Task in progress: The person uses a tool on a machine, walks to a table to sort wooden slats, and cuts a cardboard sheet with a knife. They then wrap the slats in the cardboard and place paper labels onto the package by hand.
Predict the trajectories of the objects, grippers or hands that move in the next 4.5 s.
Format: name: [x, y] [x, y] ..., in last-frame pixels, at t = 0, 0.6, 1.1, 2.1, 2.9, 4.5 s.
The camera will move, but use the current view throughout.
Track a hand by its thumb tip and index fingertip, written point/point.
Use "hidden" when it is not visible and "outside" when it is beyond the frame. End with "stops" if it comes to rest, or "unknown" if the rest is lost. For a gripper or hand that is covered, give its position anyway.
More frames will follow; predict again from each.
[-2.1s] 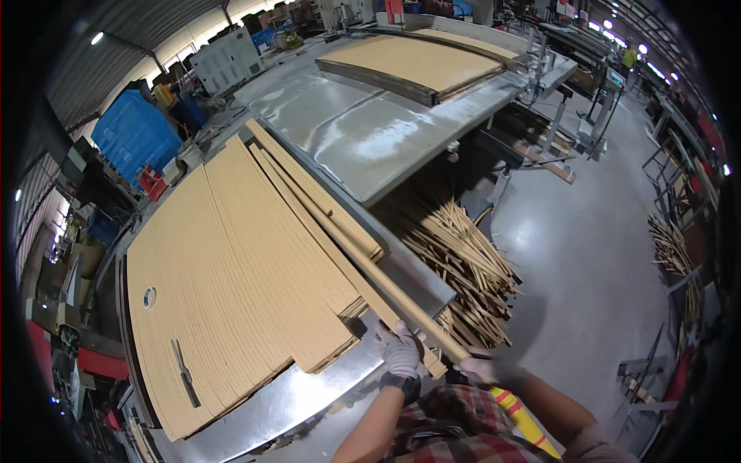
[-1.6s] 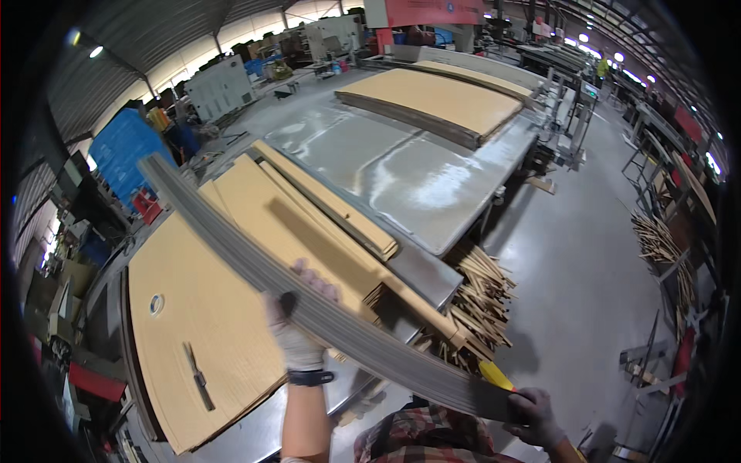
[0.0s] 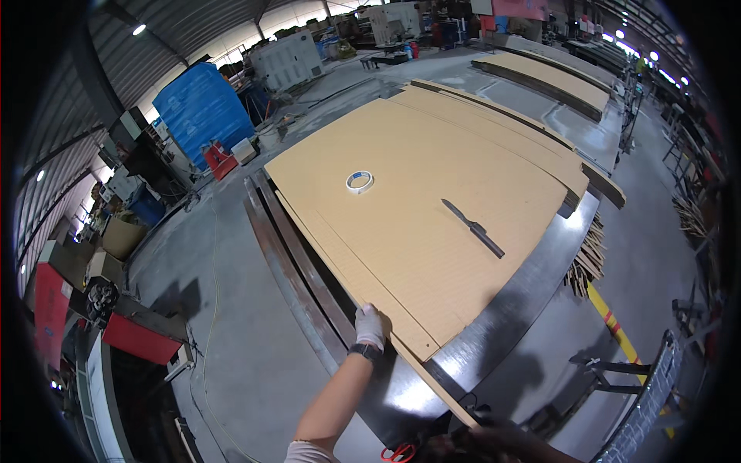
long bundle of tan strips: [343, 281] [324, 262] [314, 254] [314, 254] hidden hidden
dark steel bar: [289, 272] [289, 272] [279, 271] [269, 219] [545, 118] [515, 126]
left hand: [355, 311]/[355, 312] [370, 313]/[366, 311] [366, 347]/[337, 336] [471, 426]/[451, 414] [609, 213]/[604, 218] [578, 183]/[577, 186]
right hand: [470, 433]/[462, 423] [412, 376]/[411, 373] [487, 399]/[474, 387] [292, 238]/[281, 258] [567, 145]/[567, 141] [536, 145]/[535, 142]

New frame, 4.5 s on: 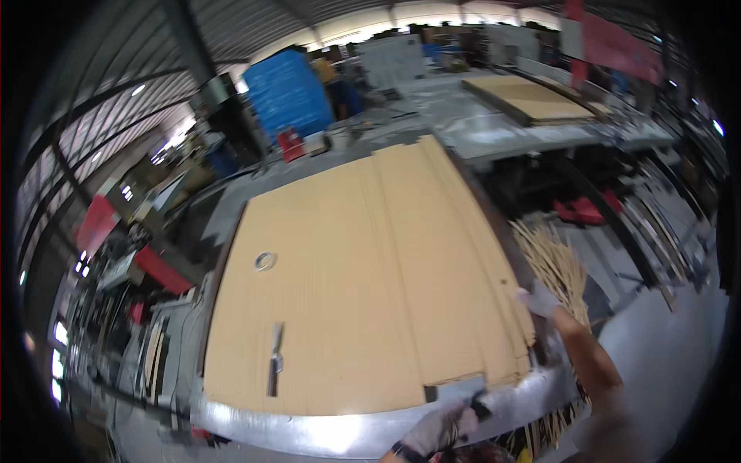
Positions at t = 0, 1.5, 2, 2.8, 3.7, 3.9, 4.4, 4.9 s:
dark steel bar: [509, 249] [485, 199] [499, 215] stops
dark steel bar: [217, 287] [223, 267] [229, 285] stops
metal knife: [276, 360] [276, 360] [280, 341] [221, 392] [252, 404] [252, 404] hidden hidden
wide stack of tan slats: [359, 278] [348, 273] [349, 266] stops
left hand: [456, 407]/[469, 405] [212, 331]/[203, 333] outside [188, 450]/[191, 450] [186, 324]/[188, 324] [191, 304]/[197, 306] [225, 235]/[226, 238] [276, 213]/[283, 212]
right hand: [518, 291]/[533, 281] [502, 243]/[526, 246] [283, 355]/[292, 329] [211, 401]/[215, 393] [208, 341]/[212, 334] [232, 279]/[236, 276] [253, 211]/[255, 213] [293, 203]/[296, 210]

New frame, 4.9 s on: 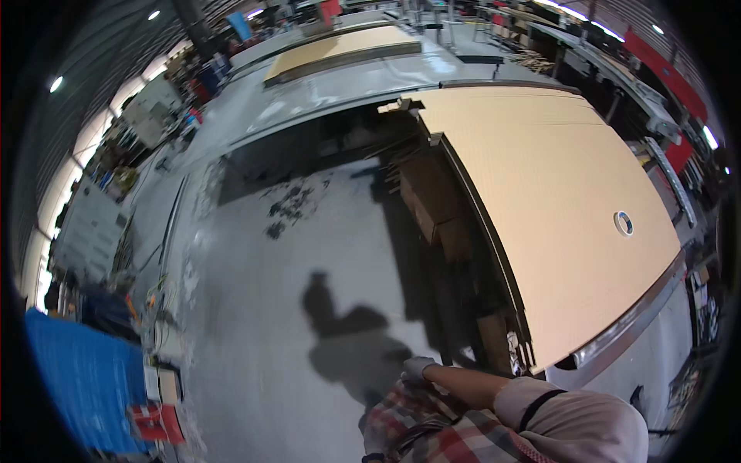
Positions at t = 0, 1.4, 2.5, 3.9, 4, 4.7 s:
dark steel bar: [637, 313] [637, 313] [637, 313] [637, 313] [637, 313] [650, 302]
dark steel bar: hidden [396, 303] [430, 219] [455, 234] [451, 230] [481, 328]
wide stack of tan slats: [556, 203] [556, 203] [556, 203] [557, 202] [554, 196] [575, 212]
left hand: [397, 427]/[388, 418] [388, 268]/[393, 286] [389, 111]/[405, 127] [405, 91]/[406, 97] [401, 88]/[404, 94] [464, 90]/[456, 85]
right hand: [401, 377]/[410, 373] [399, 433]/[420, 424] [496, 394]/[502, 383] outside outside [608, 346]/[600, 374]

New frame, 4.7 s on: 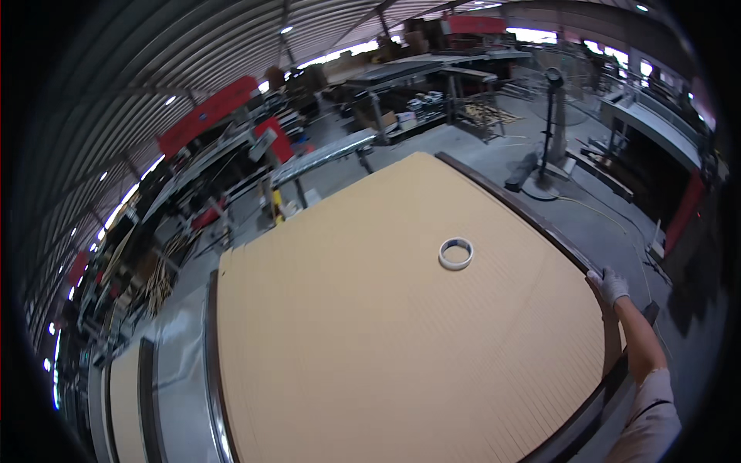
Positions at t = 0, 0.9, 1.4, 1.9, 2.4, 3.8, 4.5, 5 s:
dark steel bar: [215, 365] [212, 369] [213, 395] stops
dark steel bar: [533, 218] [545, 230] [545, 244] stops
dark steel bar: [591, 414] [591, 414] outside outside outside [451, 426] [442, 413] [443, 442]
wide stack of tan slats: [399, 318] [419, 329] [425, 354] [407, 369] [380, 345] [383, 310] [362, 301] [355, 296]
left hand: [237, 462]/[224, 462] [236, 456]/[225, 458] outside outside outside outside [227, 453]/[234, 453] outside
right hand: [588, 274]/[602, 271] [627, 299]/[636, 287] [650, 328]/[648, 329] [660, 301]/[655, 298] [645, 273]/[642, 273] [615, 248]/[618, 247] [617, 240]/[618, 243] [617, 241]/[619, 242]

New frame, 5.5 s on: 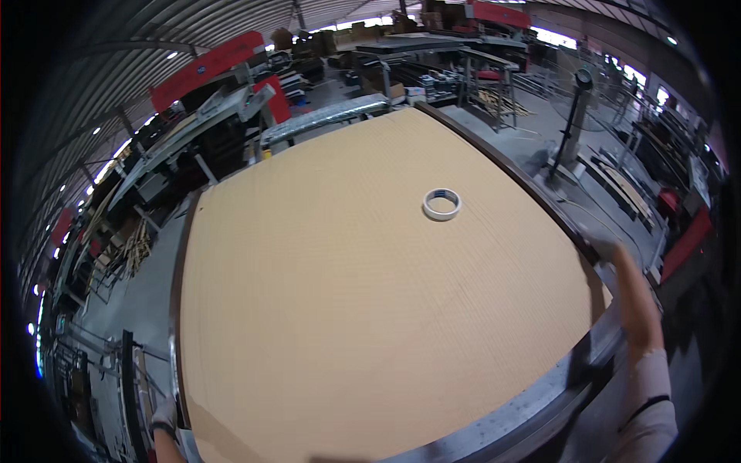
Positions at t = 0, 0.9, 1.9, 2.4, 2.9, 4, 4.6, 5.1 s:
dark steel bar: [177, 303] [190, 360] [186, 414] stops
dark steel bar: [518, 176] [587, 230] [616, 325] stops
dark steel bar: [550, 422] [550, 422] outside outside outside outside outside [556, 450]
wide stack of tan slats: [376, 284] [429, 331] [395, 372] [381, 351] [402, 372] [365, 331] [378, 206] [378, 206]
left hand: [177, 394]/[176, 400] outside outside outside outside outside outside outside
right hand: [579, 225]/[584, 246] [638, 330]/[645, 319] [665, 326]/[662, 325] [663, 310]/[666, 305] [656, 337]/[658, 333] [656, 307]/[653, 307] [675, 321]/[669, 321] [668, 406]/[661, 408]

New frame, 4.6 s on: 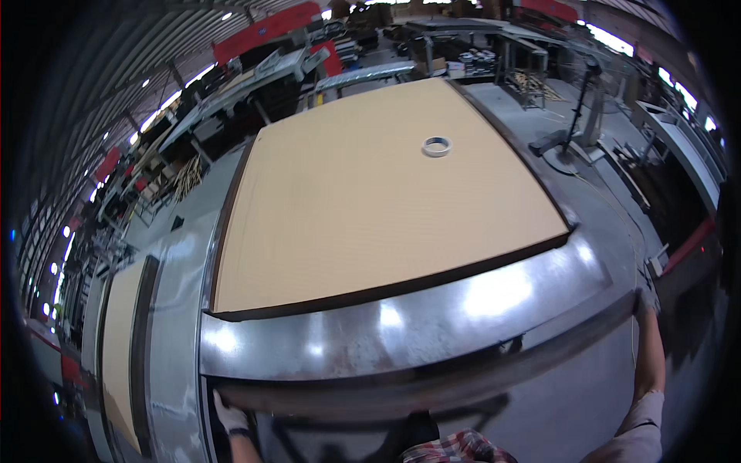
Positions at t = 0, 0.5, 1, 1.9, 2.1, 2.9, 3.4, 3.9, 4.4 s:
dark steel bar: [440, 385] [516, 370] hidden hidden hidden hidden hidden hidden hidden
stack of white paper labels: hidden hidden hidden hidden hidden [483, 70] [442, 67] [422, 76] [416, 77]
left hand: [212, 395]/[221, 387] [381, 373]/[399, 363] [567, 328]/[566, 330] [593, 210]/[590, 214] [578, 179]/[576, 184] [477, 68]/[473, 71] [436, 67]/[430, 66] [438, 89]/[441, 90] [422, 89]/[431, 92]
right hand: [638, 283]/[634, 285] [625, 353]/[618, 355] [572, 331]/[566, 330] [603, 207]/[600, 207] [586, 182]/[586, 183] [487, 69]/[481, 72] [439, 65]/[435, 69] [417, 74]/[418, 77] [410, 76]/[411, 81]

